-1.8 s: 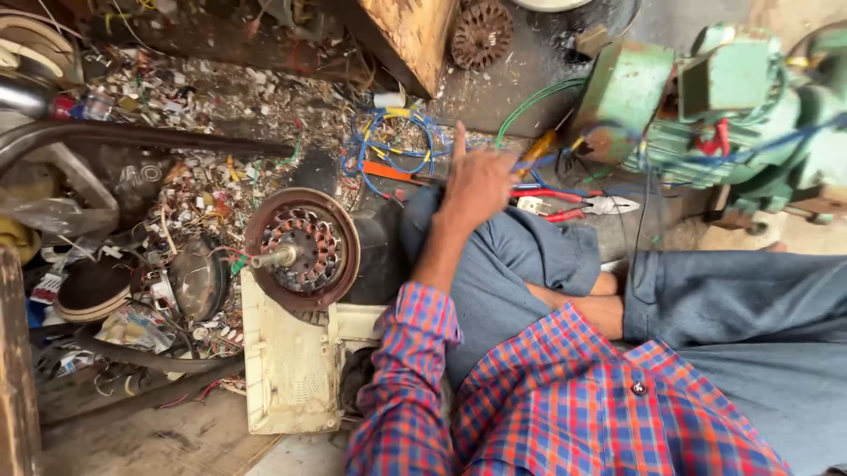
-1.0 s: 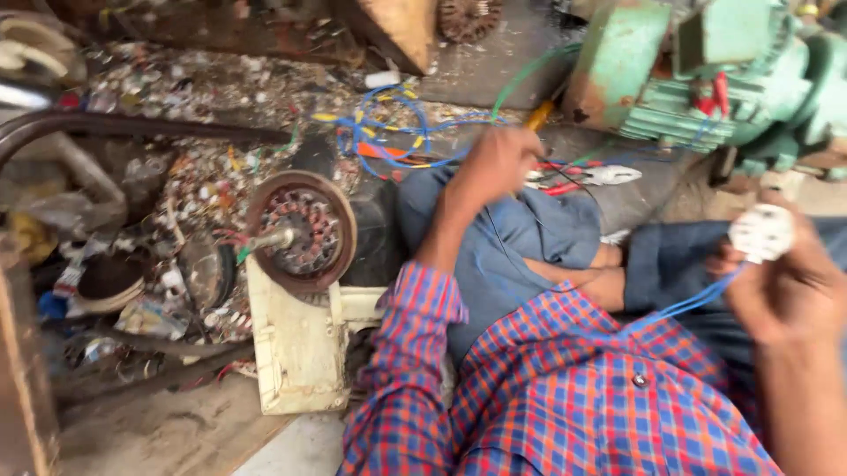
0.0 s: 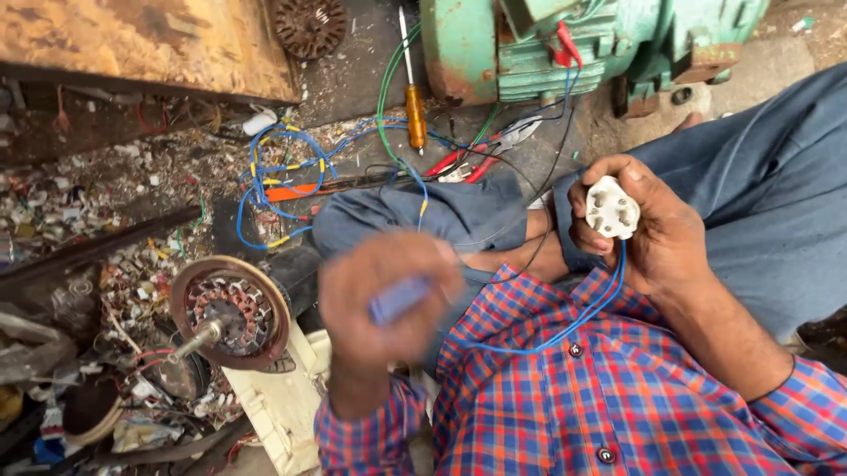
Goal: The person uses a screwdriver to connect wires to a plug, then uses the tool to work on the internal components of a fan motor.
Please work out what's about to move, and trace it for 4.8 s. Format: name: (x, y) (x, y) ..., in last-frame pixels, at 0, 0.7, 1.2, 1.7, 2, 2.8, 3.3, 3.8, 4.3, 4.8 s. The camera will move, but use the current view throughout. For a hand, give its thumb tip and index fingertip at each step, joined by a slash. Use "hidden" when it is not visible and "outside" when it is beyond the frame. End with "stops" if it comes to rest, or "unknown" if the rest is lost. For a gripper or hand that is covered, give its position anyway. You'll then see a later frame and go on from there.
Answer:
white round plug body: (610, 208) (616, 217) (622, 217) (625, 223) (610, 217) (604, 218) (600, 229) (600, 232) (602, 229) (599, 222)
blue-handled screwdriver: (401, 299) (549, 284) (556, 268) (533, 252) (562, 243) (538, 261) (548, 256) (541, 269) (543, 262) (534, 268)
long blue wire with yellow tape: (463, 344) (418, 263) (423, 256) (433, 230) (423, 246) (411, 266) stops
left hand: (449, 247)/(444, 234) (559, 302)/(548, 281) (558, 292)/(548, 272) (537, 267)/(524, 247) (529, 278)/(540, 244) (533, 278)/(534, 265) (527, 277)/(531, 261) (531, 283)/(535, 270) (536, 292)/(526, 268) (535, 279)/(528, 270)
right hand: (636, 173)/(592, 180) (640, 178)/(595, 190) (648, 177)/(604, 185) (644, 180)/(603, 195) (631, 192)/(599, 195) (623, 200)/(607, 196) (615, 212)/(600, 206) (617, 215)/(601, 209) (616, 212)/(601, 208) (617, 206)/(600, 202)

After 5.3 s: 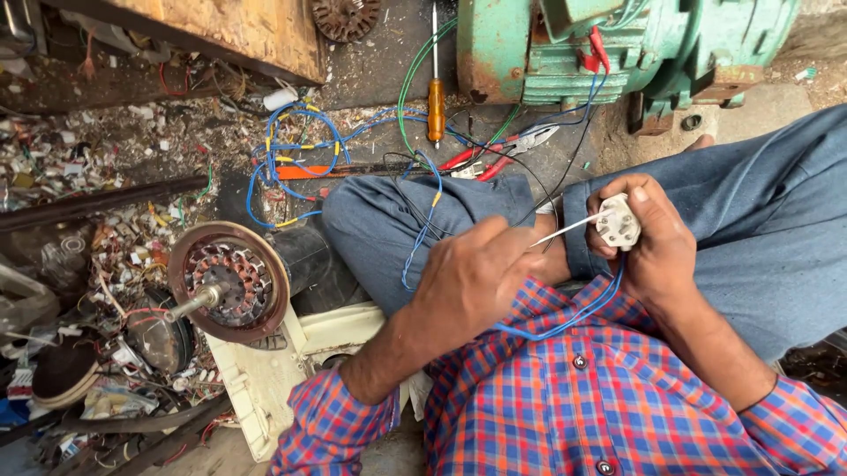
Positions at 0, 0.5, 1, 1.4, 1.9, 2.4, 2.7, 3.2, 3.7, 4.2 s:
white round plug body: (617, 222) (623, 218) (625, 221) (623, 218) (604, 216) (601, 224) (598, 224) (595, 224) stops
left hand: (538, 260)/(532, 250) (523, 264)/(541, 235) (527, 262)/(546, 235) (530, 266)/(547, 235) (532, 246)/(535, 229) (531, 249)/(523, 238) (529, 249)/(530, 235) (532, 241)/(522, 234) (535, 238)/(526, 234) (532, 239)/(515, 237)
right hand: (643, 190)/(612, 194) (647, 184)/(612, 190) (647, 184)/(612, 192) (647, 184)/(611, 192) (625, 196)/(607, 194) (618, 199)/(610, 199) (613, 200)/(608, 194) (608, 202)/(605, 195) (607, 208)/(602, 200) (613, 212)/(598, 198)

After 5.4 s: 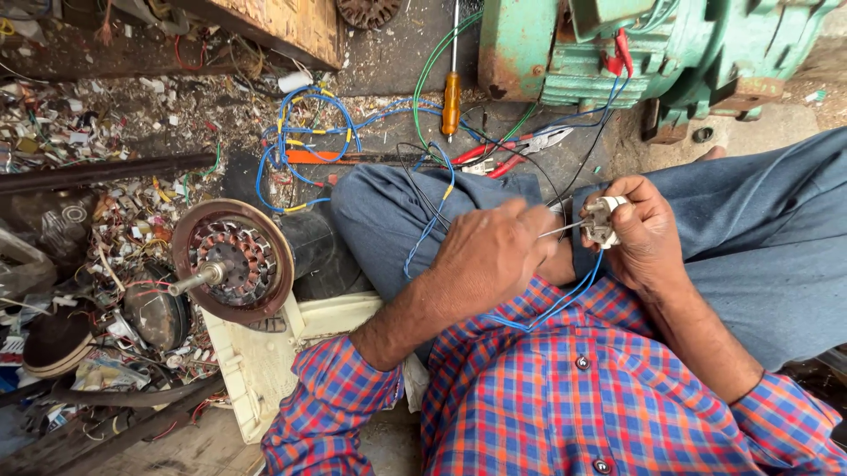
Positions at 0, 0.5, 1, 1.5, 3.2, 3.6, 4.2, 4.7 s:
white round plug body: (602, 221) (603, 216) (610, 215) (618, 213) hidden (613, 182) (588, 171) (586, 166)
blue-handled screwdriver: (549, 233) (562, 221) (562, 219) (581, 226) hidden hidden (563, 147) (566, 149)
long blue wire with yellow tape: (423, 234) (423, 232) (425, 230) (425, 230) hidden (479, 214) (453, 217) (454, 210)
left hand: (548, 241)/(533, 233) (556, 233)/(531, 228) (555, 232)/(540, 233) (559, 246)/(568, 228) (592, 225)/(584, 215) (620, 204)/(611, 182) (573, 172)/(577, 166) (576, 163)/(573, 144)
right hand: (624, 210)/(609, 195) (633, 202)/(607, 190) (644, 194)/(615, 186) (661, 180)/(616, 189) unknown

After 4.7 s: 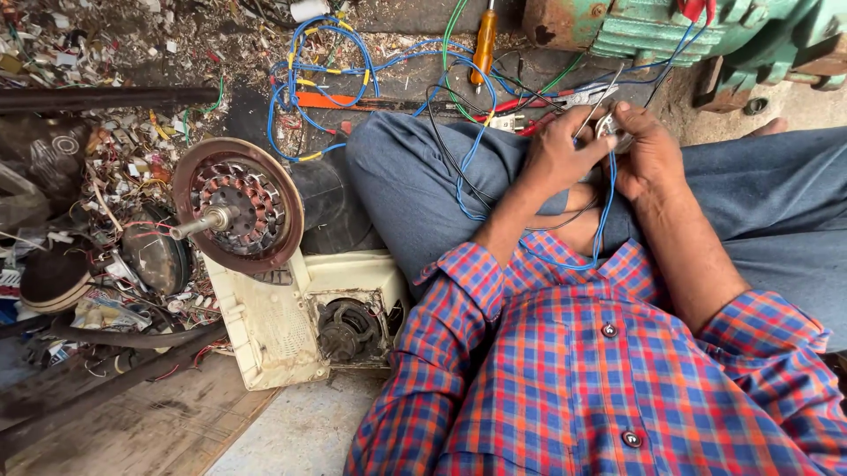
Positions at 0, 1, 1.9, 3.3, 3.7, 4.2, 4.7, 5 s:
white round plug body: (611, 132) (567, 122) (565, 126) (571, 124) (611, 131) (682, 189) (707, 196) (701, 199)
blue-handled screwdriver: (592, 112) (554, 99) (556, 101) (566, 94) (592, 103) (602, 142) (620, 212) (613, 214)
long blue wire with yellow tape: (463, 172) (461, 169) (468, 170) (471, 158) (470, 159) (475, 146) (490, 139) (492, 141)
left hand: (601, 129)/(601, 107) (558, 130)/(557, 111) (553, 132)/(552, 107) (561, 131)/(560, 110) (593, 143)/(604, 117) (581, 196)/(602, 150) (581, 238)/(597, 214) (586, 239)/(594, 213)
right hand: (623, 101)/(609, 108) (638, 121)/(637, 108) (609, 133)/(618, 125) (635, 110)/(643, 106) (635, 125)/(616, 112) (718, 201)/(694, 155) (729, 220)/(718, 166) (721, 223)/(713, 168)

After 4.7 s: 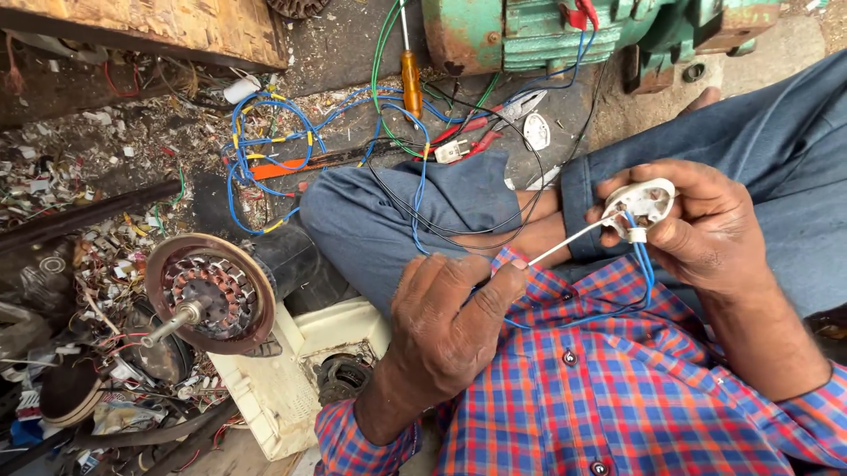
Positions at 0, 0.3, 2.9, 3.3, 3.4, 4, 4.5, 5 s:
white round plug body: (638, 208) (633, 212) hidden (512, 265) (518, 253) hidden hidden hidden
blue-handled screwdriver: (543, 255) (540, 255) hidden hidden hidden (248, 388) (297, 346) (341, 307)
brown fan motor with shaft: (209, 292) (209, 292) (209, 292) (215, 300) (217, 294) (352, 298) (521, 240) (519, 225)
long blue wire with yellow tape: (418, 201) (420, 203) hidden (413, 249) (425, 231) (401, 263) stops
left hand: (516, 284)/(519, 264) (522, 283)/(519, 261) (376, 316)/(380, 293) (150, 351)/(134, 358) (151, 330)/(150, 332) (190, 385)/(227, 358) (424, 230)/(449, 227) (432, 215)/(452, 215)

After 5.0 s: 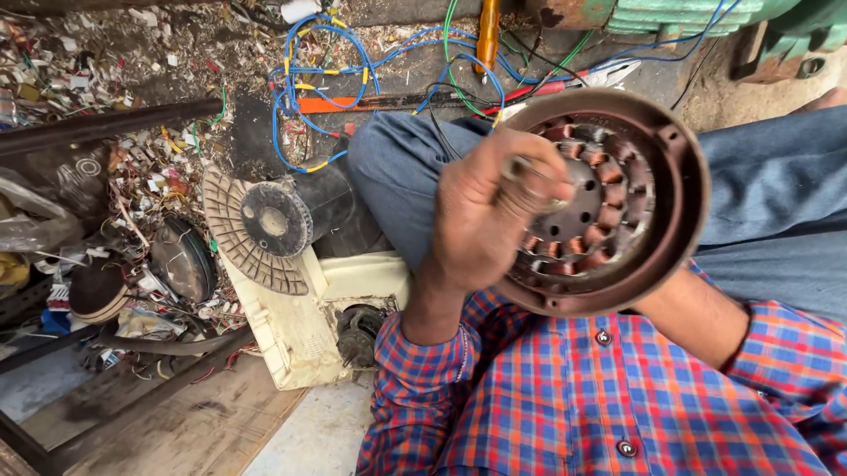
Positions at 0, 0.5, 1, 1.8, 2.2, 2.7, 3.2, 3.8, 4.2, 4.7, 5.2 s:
white round plug body: hidden hidden hidden (578, 208) (578, 208) (582, 202) (587, 197) (643, 224) (673, 210) (685, 204) (660, 205)
blue-handled screwdriver: (399, 252) (443, 224) (502, 284) (401, 121) (419, 81) (469, 129) (553, 209) (564, 239) (583, 234) (595, 262) (597, 254)
brown fan motor with shaft: (593, 202) (667, 205) (647, 235) (427, 61) (421, 20) (416, 12) (423, 11) stops
long blue wire with yellow tape: (495, 90) (495, 90) (495, 90) (495, 90) (495, 90) (475, 226) (394, 254) (412, 256) (464, 209) (480, 210) (455, 226)
left hand: (537, 172)/(550, 177) (469, 202)/(465, 172) (535, 269)/(528, 223) (438, 118)/(437, 121) (445, 60)/(441, 65) (462, 62)/(471, 57) (577, 209)/(560, 171) (630, 223)/(602, 197) (558, 261)/(566, 227) (575, 283)/(576, 270) (571, 275)/(576, 263)
right hand: (608, 196)/(575, 170) (664, 155)/(591, 120) (661, 159)/(574, 113) (657, 126)/(585, 129) (649, 162)/(655, 138) (616, 185)/(617, 166) (631, 228)/(628, 197) (702, 195)/(626, 168) (733, 146)/(649, 195) (764, 145)/(668, 201) (724, 168)/(647, 195)

